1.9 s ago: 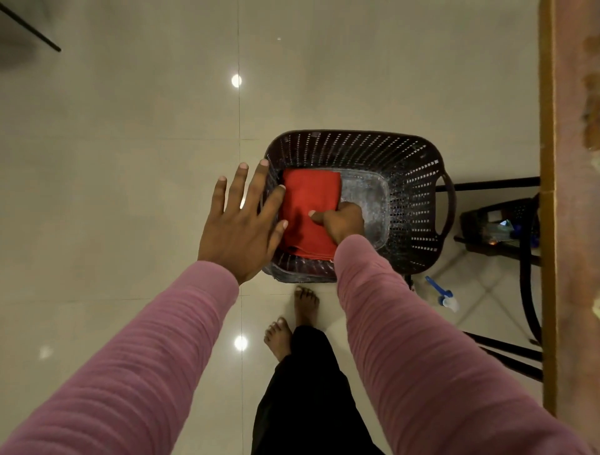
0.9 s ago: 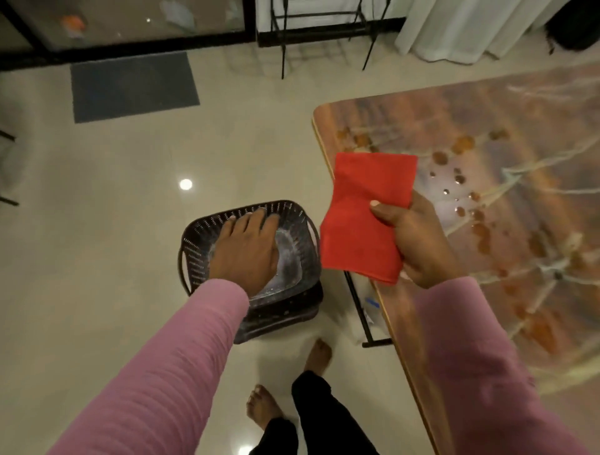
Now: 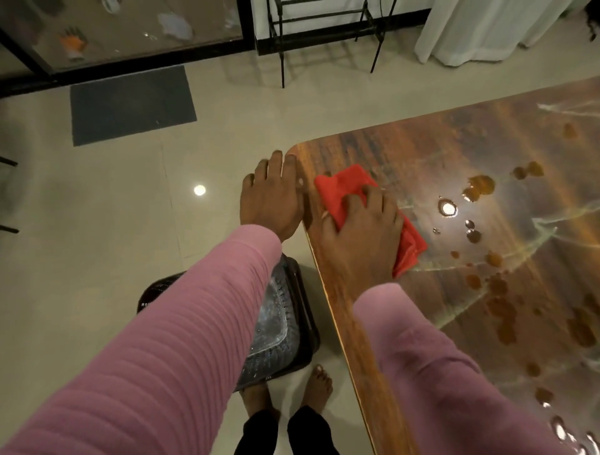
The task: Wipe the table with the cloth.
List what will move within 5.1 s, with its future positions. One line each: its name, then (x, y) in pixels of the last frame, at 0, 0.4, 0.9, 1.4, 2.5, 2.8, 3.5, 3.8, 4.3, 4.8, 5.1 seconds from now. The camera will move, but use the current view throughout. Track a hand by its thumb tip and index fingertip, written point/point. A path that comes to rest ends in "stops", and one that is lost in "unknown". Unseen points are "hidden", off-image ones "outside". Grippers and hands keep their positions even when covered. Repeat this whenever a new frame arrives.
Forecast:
red cloth: (369, 220) (373, 187) (363, 166) (364, 168) (352, 284) (419, 252) (422, 285) (398, 319) (400, 357) (415, 401) (480, 382)
left hand: (295, 179)/(287, 157) (271, 182)/(285, 149) (253, 194)/(265, 152) (259, 189)/(265, 156) (333, 164)/(330, 144) (333, 167)/(331, 146) (333, 164)/(329, 145) (332, 165)/(327, 146) (336, 167)/(327, 149) (390, 260)/(395, 237) (387, 287)/(389, 264)
right hand: (332, 213)/(345, 207) (337, 171)/(346, 149) (335, 144)/(345, 128) (338, 147)/(344, 132) (318, 284)/(319, 256) (388, 236)/(395, 213) (389, 271)/(396, 244) (370, 313)/(370, 286) (370, 354)/(367, 320) (379, 392)/(377, 355) (443, 363)/(447, 331)

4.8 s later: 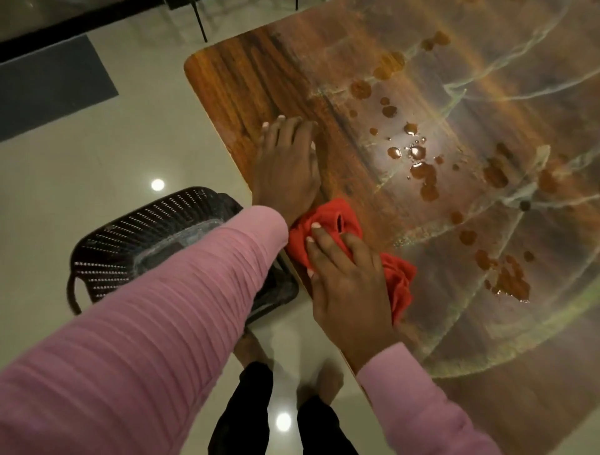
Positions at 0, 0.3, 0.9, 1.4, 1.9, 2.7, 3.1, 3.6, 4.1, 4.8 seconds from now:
red cloth: (349, 263) (406, 234) (421, 260) (412, 283) (418, 334) (490, 358) (449, 424) outside outside (419, 421)
left hand: (305, 143)/(309, 122) (308, 170)/(308, 150) (303, 170)/(302, 145) (302, 169)/(302, 144) (306, 174)/(305, 148) (368, 283)/(380, 251) (371, 284)/(383, 254) (367, 283)/(378, 250) (365, 282)/(375, 247) (358, 282)/(370, 245)
right hand: (316, 265)/(311, 237) (374, 229)/(374, 201) (390, 256)/(387, 226) (381, 282)/(376, 252) (389, 329)/(380, 300) (458, 349)/(456, 317) (422, 430)/(403, 391) outside/(398, 454) outside/(413, 449) (392, 433)/(370, 401)

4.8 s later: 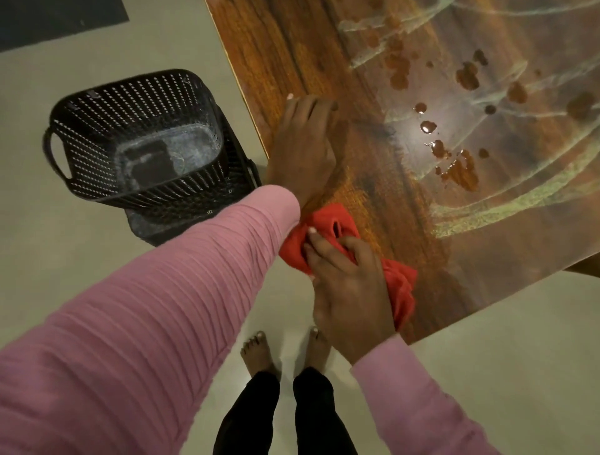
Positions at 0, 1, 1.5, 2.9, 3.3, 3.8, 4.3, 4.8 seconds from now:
red cloth: (348, 267) (302, 180) (279, 124) (271, 102) (319, 203) (398, 281) (451, 277) (517, 250)
left hand: (312, 137)/(330, 107) (212, 57)/(217, 31) (181, 30)/outside (196, 41)/(202, 6) (257, 88)/(256, 67) (344, 175)/(341, 151) (374, 205)/(362, 174) (378, 204)/(368, 182)
right hand: (321, 275)/(307, 249) (274, 183)/(262, 164) (252, 129)/(245, 113) (244, 110)/(235, 88) (288, 216)/(276, 189) (372, 296)/(354, 268) (414, 272)/(414, 240) (482, 242)/(485, 213)

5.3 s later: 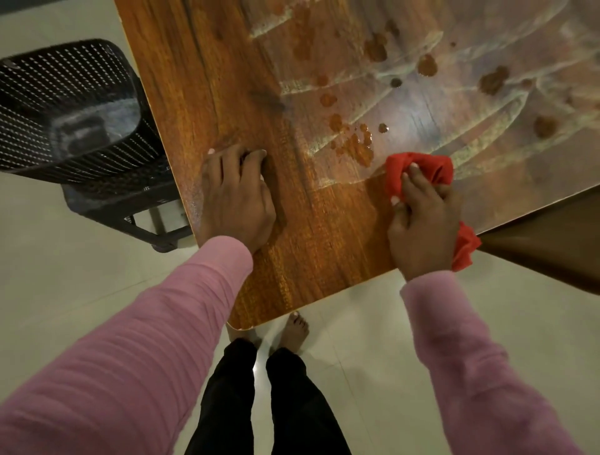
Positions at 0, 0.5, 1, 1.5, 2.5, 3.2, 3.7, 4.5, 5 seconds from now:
red cloth: (430, 211) (401, 204) (375, 190) (341, 184) (358, 134) (375, 105) (379, 86) (295, 87) (319, 56)
left hand: (256, 177)/(256, 155) (260, 178)/(256, 154) (261, 178)/(256, 154) (260, 177)/(255, 154) (257, 178)/(254, 156) (238, 70)/(234, 54) (234, 71)/(230, 52) (225, 76)/(223, 43) (215, 74)/(217, 36)
right hand: (400, 198)/(407, 172) (372, 193)/(376, 166) (349, 184)/(348, 158) (316, 183)/(312, 159) (330, 130)/(330, 109) (351, 94)/(354, 74) (356, 74)/(360, 53) (272, 83)/(272, 60) (293, 51)/(293, 26)

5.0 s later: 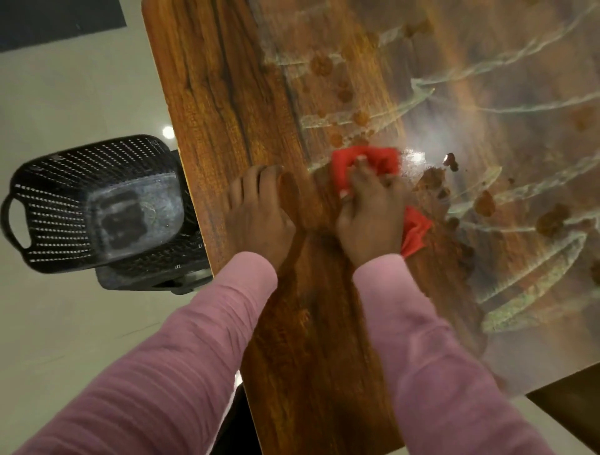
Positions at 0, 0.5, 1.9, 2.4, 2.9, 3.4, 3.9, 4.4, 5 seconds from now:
red cloth: (379, 200) (407, 169) (315, 136) (312, 122) (304, 115) (308, 99) (309, 68) (326, 39) (307, 24)
left hand: (272, 213)/(276, 172) (260, 130)/(257, 107) (265, 129)/(255, 97) (265, 131)/(262, 120) (262, 124)/(264, 121) (217, 37)/(213, 20) (221, 39)/(216, 20) (215, 45)/(213, 28) (217, 45)/(214, 32)
right hand: (352, 192)/(353, 165) (380, 155)/(384, 132) (287, 136)/(283, 115) (287, 121)/(284, 101) (280, 121)/(274, 101) (283, 95)/(280, 72) (283, 61)/(283, 40) (300, 29)/(300, 9) (281, 13)/outside

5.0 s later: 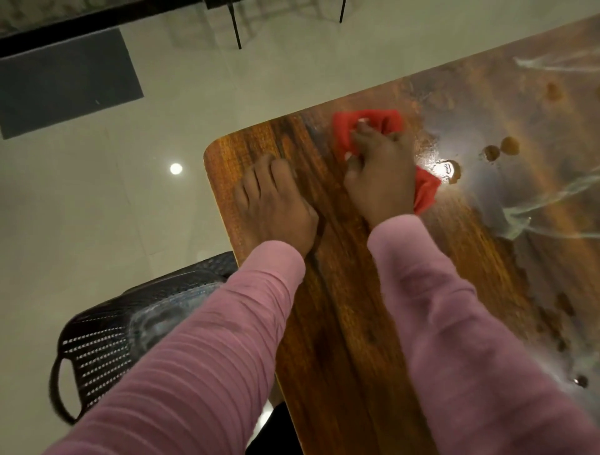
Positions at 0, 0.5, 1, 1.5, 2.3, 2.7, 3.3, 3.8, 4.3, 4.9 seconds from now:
red cloth: (384, 161) (381, 128) (382, 118) (426, 114) (405, 163) (448, 158) (465, 111) (464, 93) (484, 82) (469, 138)
left hand: (287, 193)/(281, 175) (286, 192)/(282, 177) (287, 193)/(281, 175) (287, 192)/(282, 176) (290, 191)/(285, 171) (378, 182)/(369, 156) (395, 156)/(387, 135) stops
right hand: (355, 153)/(353, 131) (351, 117)/(348, 99) (355, 108)/(353, 93) (405, 99)/(399, 78) (378, 158)/(366, 132) (422, 145)/(414, 125) (441, 101)/(426, 92) (440, 82)/(429, 74) (457, 73)/(450, 66) (447, 133)/(433, 121)

